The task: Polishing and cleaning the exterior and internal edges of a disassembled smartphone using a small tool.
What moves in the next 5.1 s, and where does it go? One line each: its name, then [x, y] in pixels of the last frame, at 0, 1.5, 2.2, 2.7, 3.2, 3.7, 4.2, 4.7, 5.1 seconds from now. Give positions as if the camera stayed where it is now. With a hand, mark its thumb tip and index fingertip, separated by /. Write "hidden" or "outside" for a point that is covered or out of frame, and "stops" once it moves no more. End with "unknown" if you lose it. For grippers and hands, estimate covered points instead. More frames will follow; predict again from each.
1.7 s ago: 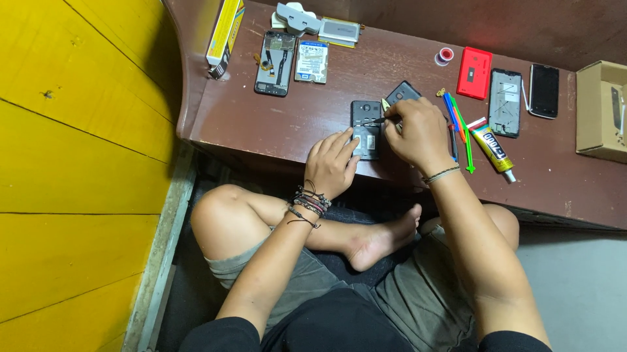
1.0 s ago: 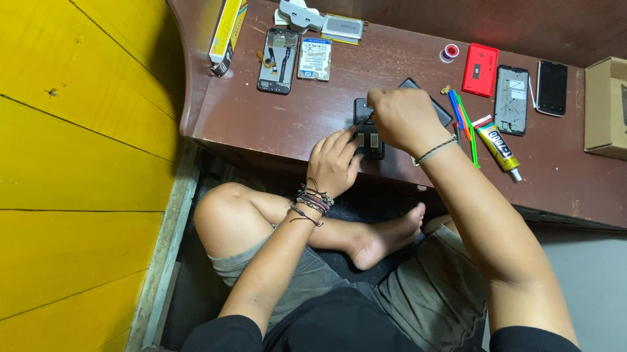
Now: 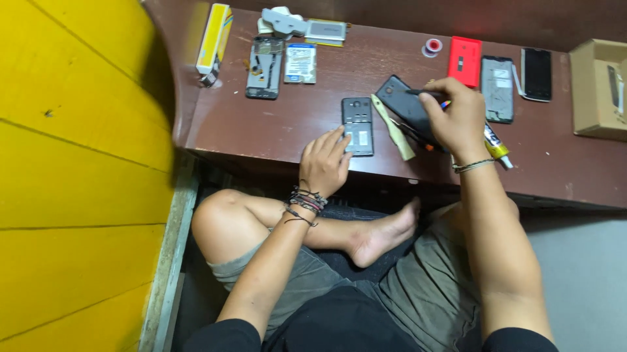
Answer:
small black screwdriver with purple cap: [427, 93] [438, 115] [452, 120] [450, 120] [452, 122] [454, 120] [452, 123] [455, 123] [445, 119]
left hand: [351, 151]/[349, 135] [351, 151]/[350, 135] [415, 116]/[412, 106] [416, 111]/[413, 109] [413, 112]/[411, 108] [393, 96]/[398, 94] [409, 119]/[408, 113] [409, 109]/[408, 102] [369, 108]/[381, 115]
right hand: [425, 98]/[427, 88] [434, 120]/[438, 114] [453, 125]/[457, 121] [450, 125]/[453, 121] [451, 124]/[454, 121] [456, 123]/[457, 122] [451, 126]/[454, 123] [451, 126]/[455, 123] [449, 122]/[448, 119]

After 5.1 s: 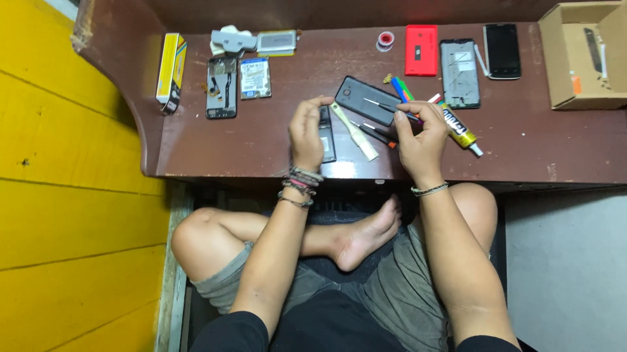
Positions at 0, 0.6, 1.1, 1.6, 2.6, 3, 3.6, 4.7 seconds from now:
small black screwdriver with purple cap: [394, 110] [347, 134] [344, 154] [346, 155] [348, 153] [359, 145] [352, 139] [347, 137]
left hand: [314, 110]/[328, 115] [293, 144]/[301, 142] [312, 154]/[318, 153] [313, 156]/[319, 156] [317, 154]/[319, 153] [313, 154]/[305, 135] [320, 161]/[311, 142] [318, 161]/[311, 143]
right hand: [398, 112]/[397, 109] [355, 138]/[352, 133] [350, 154]/[350, 150] [351, 154]/[351, 151] [353, 158]/[353, 151] [362, 150]/[363, 144] [358, 144]/[358, 137] [351, 141]/[346, 135]

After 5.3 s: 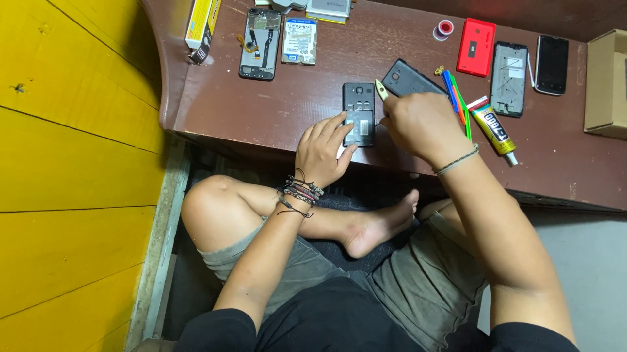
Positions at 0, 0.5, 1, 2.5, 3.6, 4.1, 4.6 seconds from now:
small black screwdriver with purple cap: [436, 118] [466, 114] [453, 104] [407, 155] [399, 170] [401, 145] [362, 119]
left hand: [356, 144]/[351, 124] [358, 143]/[353, 124] [358, 144]/[353, 124] [375, 152]/[376, 143] [363, 171]/[366, 170] [344, 153]/[339, 135] [345, 151]/[345, 132]
right hand: [394, 119]/[397, 116] [466, 118]/[467, 111] [449, 108]/[455, 104] [419, 157]/[413, 152] [395, 176]/[398, 162] [392, 148]/[394, 137] [366, 124]/[359, 113]

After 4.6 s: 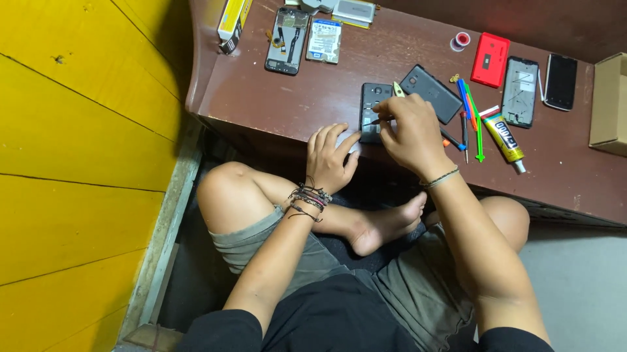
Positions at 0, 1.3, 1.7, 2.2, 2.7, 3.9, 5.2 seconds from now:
small black screwdriver with purple cap: [380, 120] hidden [391, 108] [472, 113] [458, 117] [414, 133] [408, 137]
left hand: [359, 151]/[360, 133] [359, 151]/[361, 131] [359, 150]/[360, 132] [368, 141]/[369, 122] [391, 120]/[390, 108] [382, 124]/[379, 119] [380, 123]/[384, 121]
right hand: [383, 125]/[378, 114] [376, 110]/[381, 106] [402, 109]/[403, 105] [477, 120]/[478, 111] [454, 124]/[456, 116] [423, 141]/[422, 131] [414, 142]/[411, 132]

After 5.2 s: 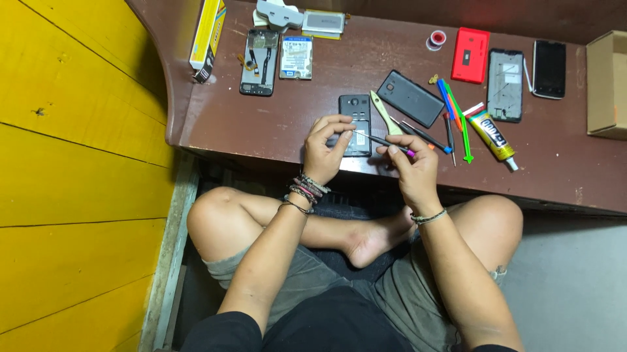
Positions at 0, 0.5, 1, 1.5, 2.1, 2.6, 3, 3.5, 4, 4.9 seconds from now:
small black screwdriver with purple cap: [383, 142] [384, 141] [380, 159] [383, 161] [380, 158] [372, 117] [356, 111] [354, 110] hidden hidden
left hand: [351, 131]/[356, 129] [347, 126]/[352, 123] [340, 142]/[348, 135] [344, 144]/[353, 139] [346, 141]/[356, 135] [339, 140]/[334, 116] [341, 142]/[334, 119] stops
right hand: [389, 147]/[386, 137] [392, 148]/[390, 138] [386, 169]/[388, 159] [393, 171]/[392, 161] [379, 164]/[384, 153] [375, 123]/[374, 114] [363, 115]/[359, 108] [362, 114]/[359, 109] [358, 106]/[360, 104] [356, 101]/[360, 95]

